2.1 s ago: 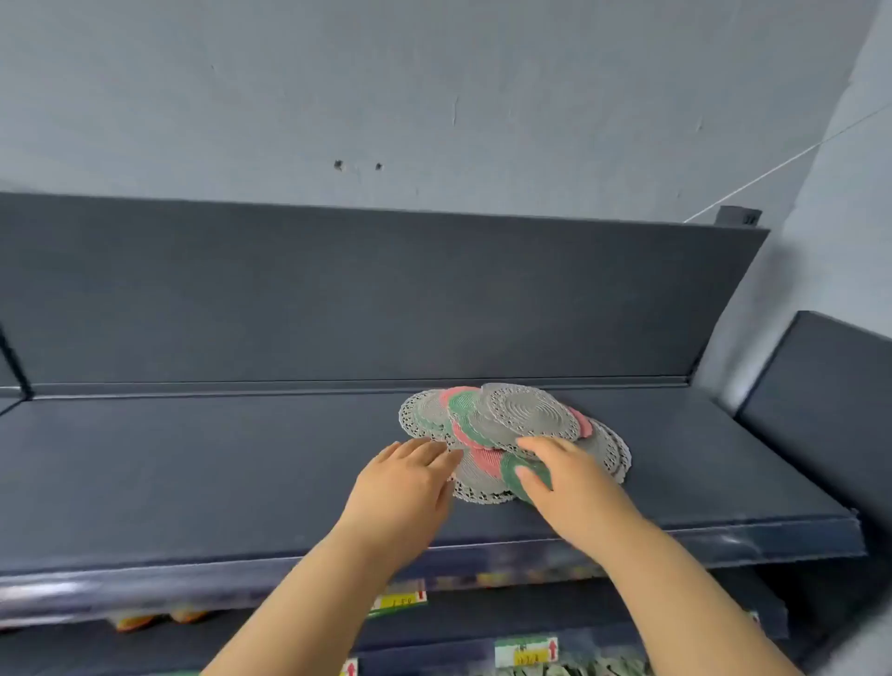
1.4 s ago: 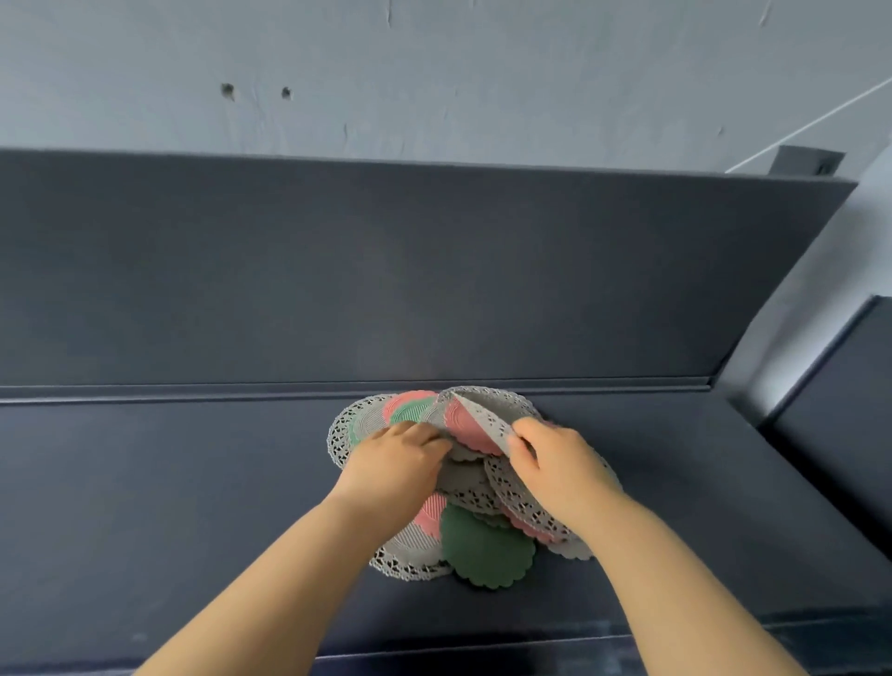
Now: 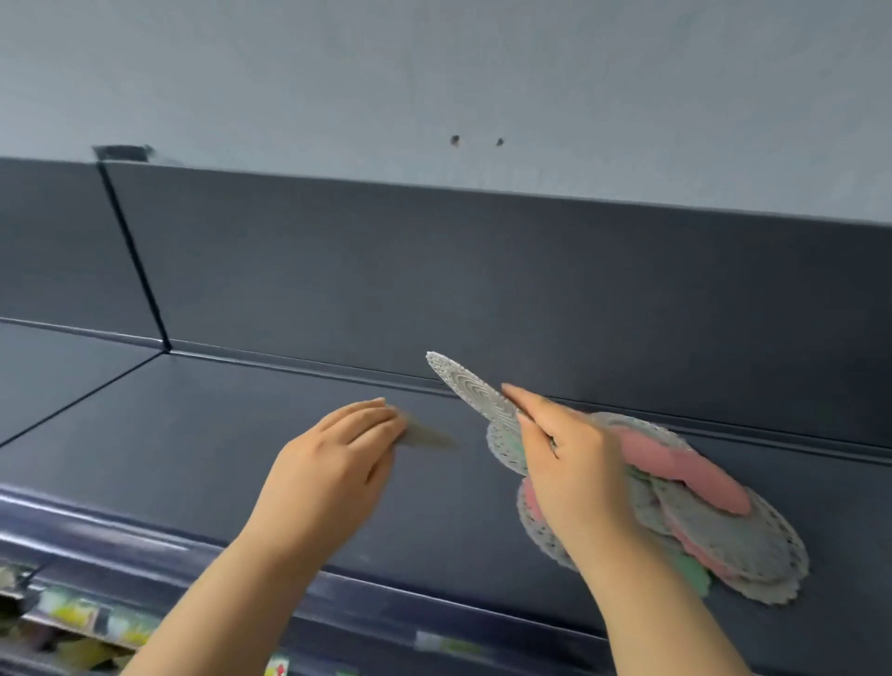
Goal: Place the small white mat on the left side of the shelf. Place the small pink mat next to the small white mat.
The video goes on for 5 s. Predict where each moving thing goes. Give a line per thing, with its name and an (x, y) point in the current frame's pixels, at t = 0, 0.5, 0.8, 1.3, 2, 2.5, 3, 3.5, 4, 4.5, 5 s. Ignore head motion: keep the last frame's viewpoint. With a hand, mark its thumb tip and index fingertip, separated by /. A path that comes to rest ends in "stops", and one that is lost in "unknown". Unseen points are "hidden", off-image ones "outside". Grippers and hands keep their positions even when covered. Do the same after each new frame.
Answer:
large white lace mat: (478, 393) (216, 442) (244, 412) (244, 439) (262, 483) stops
small white scalloped mat: (422, 436) (157, 486) (174, 452) (164, 412) (165, 422) (180, 378) (173, 382) stops
left hand: (385, 437)/(397, 427) (64, 491)/(101, 480) (105, 446)/(131, 443) (111, 406)/(125, 402) (98, 404)/(133, 411) (135, 380)/(164, 378) (149, 382)/(162, 388) (246, 449)/(267, 452) (430, 541)/(439, 534) (540, 473)/(539, 483) (574, 470)/(565, 478)
right hand: (530, 419)/(507, 384) (261, 467)/(236, 432) (277, 434)/(262, 403) (250, 454)/(223, 434) (137, 459)/(182, 455) (127, 410)/(151, 434) (153, 395)/(180, 401) (278, 454)/(298, 432) (506, 563)/(507, 531) (606, 511)/(601, 491) (634, 457)/(632, 435)

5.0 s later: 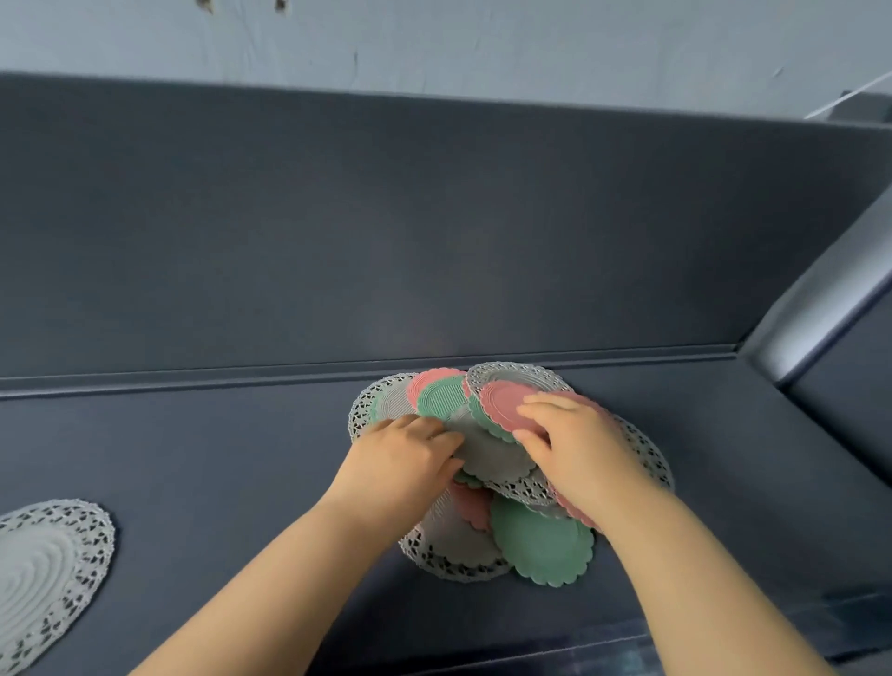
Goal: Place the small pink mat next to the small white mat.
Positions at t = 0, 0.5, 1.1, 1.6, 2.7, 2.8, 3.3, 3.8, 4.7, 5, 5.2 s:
small white scalloped mat: (491, 449) (491, 449) (492, 442) (346, 420) outside outside outside outside outside stops
small pink scalloped mat: (516, 407) (519, 404) (508, 394) (400, 376) outside outside outside outside outside outside outside
left hand: (452, 459)/(445, 464) (469, 473)/(490, 448) (440, 468)/(483, 447) (277, 430)/(292, 423) outside outside outside outside outside outside outside
right hand: (515, 425)/(512, 396) (545, 409)/(531, 396) (535, 397)/(518, 383) (421, 369)/(405, 348) outside outside outside outside outside outside outside

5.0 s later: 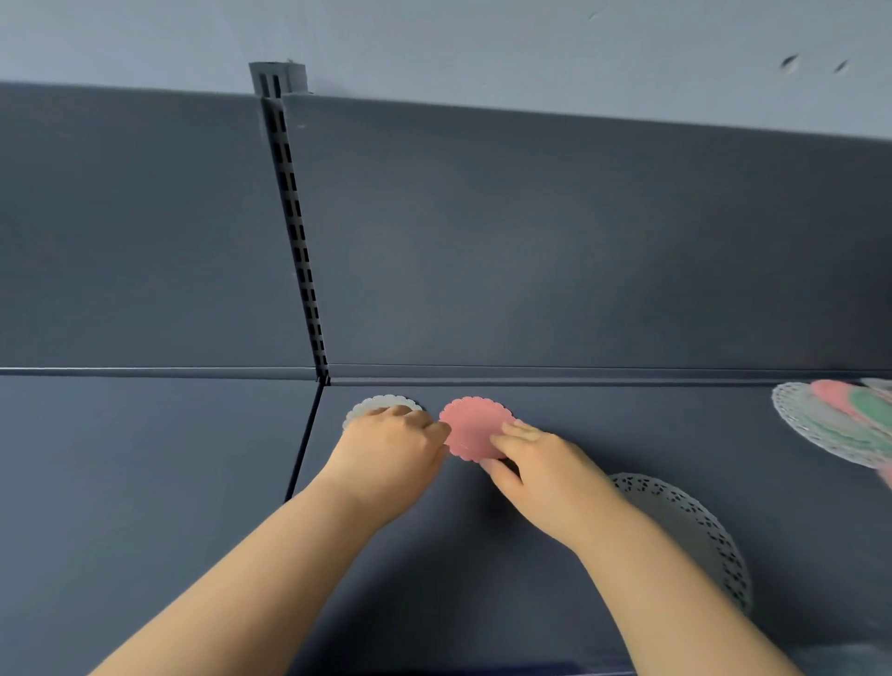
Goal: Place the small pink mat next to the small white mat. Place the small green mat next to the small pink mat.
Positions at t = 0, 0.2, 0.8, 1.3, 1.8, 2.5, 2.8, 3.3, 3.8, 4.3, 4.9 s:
small pink scalloped mat: outside outside outside outside outside outside outside outside outside outside (783, 501)
large white lace mat: outside outside outside outside outside outside outside outside outside outside (660, 534)
left hand: (423, 458)/(421, 461) (503, 467)/(497, 469) outside outside outside outside outside outside outside outside (750, 591)/(705, 578)
right hand: (484, 450)/(491, 435) (552, 463)/(544, 421) outside outside outside outside outside outside outside outside (849, 520)/(822, 489)

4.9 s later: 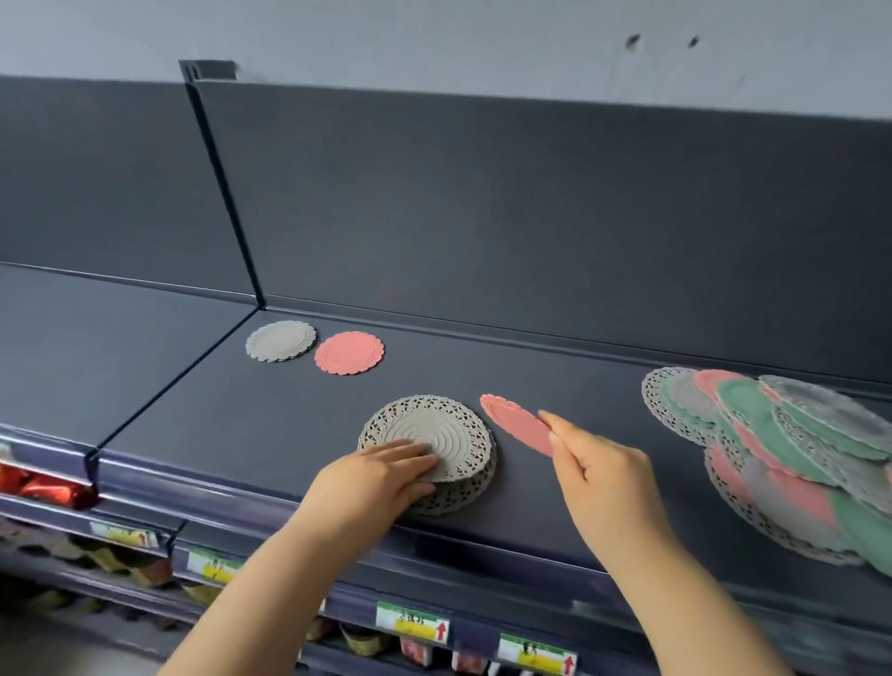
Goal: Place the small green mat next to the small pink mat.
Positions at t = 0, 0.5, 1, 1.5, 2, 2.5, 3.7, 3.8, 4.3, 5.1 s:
small pink scalloped mat: (519, 424) (494, 393) (448, 345) (348, 349) stops
large white lace mat: (425, 439) (438, 454) stops
left hand: (439, 473)/(444, 477) (460, 460)/(454, 465) (391, 398)/(388, 397) (275, 353)/(285, 359) (278, 364)/(283, 359) (311, 350)/(319, 355) (718, 511)/(689, 485) (715, 489)/(690, 466) (783, 467)/(758, 450) outside/(874, 503)
right hand: (560, 444)/(540, 413) (536, 413)/(515, 382) (481, 351)/(466, 329) (361, 355)/(347, 349) (320, 361)/(335, 350) (353, 355)/(367, 334) (842, 566)/(825, 518) (846, 538)/(828, 492) outside outside

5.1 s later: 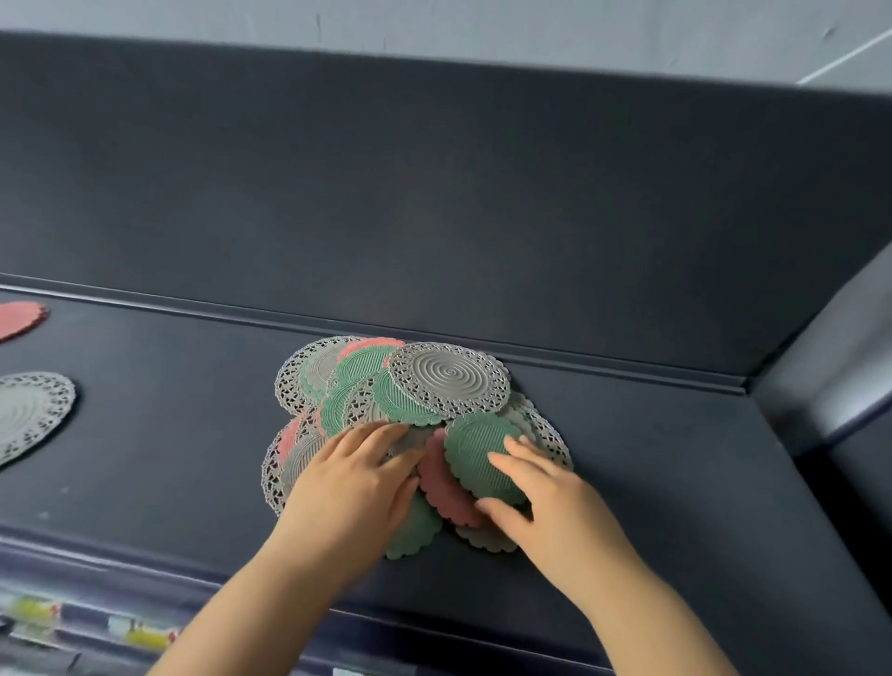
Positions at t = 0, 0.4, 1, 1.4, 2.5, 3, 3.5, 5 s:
small green scalloped mat: (491, 457) (537, 424) (523, 422) (556, 413) (225, 353) (82, 388) (83, 391) (78, 340)
large white lace mat: (447, 379) (447, 379) (447, 379) (452, 373) (74, 345) (1, 405) outside outside
left hand: (410, 476)/(408, 466) (415, 472)/(422, 466) (461, 402)/(462, 382) (442, 384)/(462, 363) outside/(10, 293) outside outside outside
right hand: (476, 487)/(482, 430) (557, 459)/(543, 430) (543, 458)/(527, 450) (576, 447)/(561, 418) (225, 368)/(216, 374) (64, 403)/(62, 389) (70, 404)/(68, 390) outside

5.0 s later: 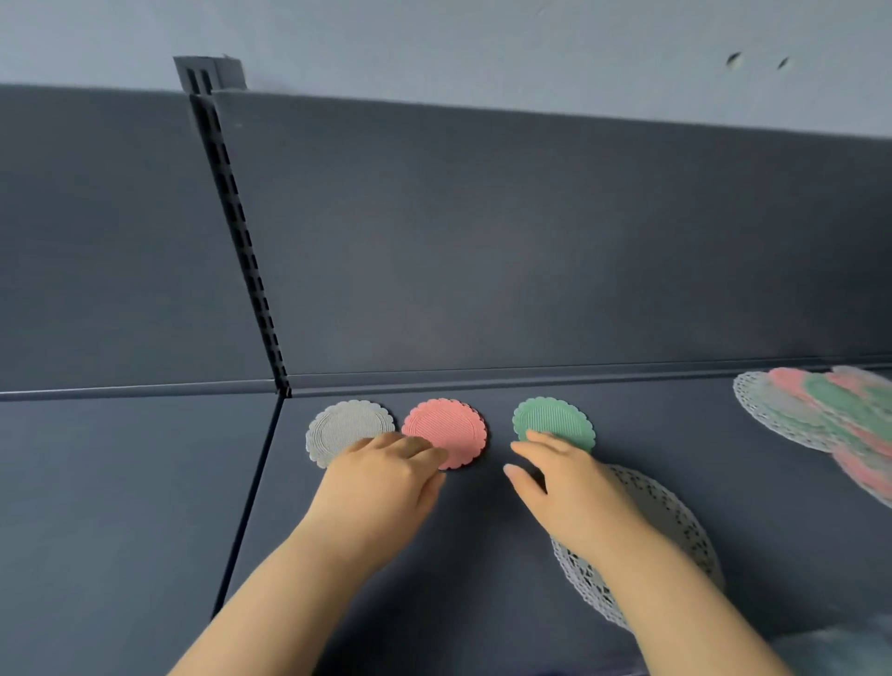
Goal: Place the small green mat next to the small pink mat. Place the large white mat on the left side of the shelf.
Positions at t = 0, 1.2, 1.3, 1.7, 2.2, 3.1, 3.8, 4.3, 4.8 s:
small green scalloped mat: outside outside outside outside outside outside outside outside (744, 475)
small white scalloped mat: outside outside outside outside outside outside outside outside (798, 460)
left hand: (435, 471)/(441, 475) outside outside (860, 498)/(814, 486) (889, 460)/(854, 457) outside outside outside (766, 494)/(740, 471)
right hand: (508, 457)/(508, 431) outside outside outside outside outside outside outside (874, 470)/(828, 449)

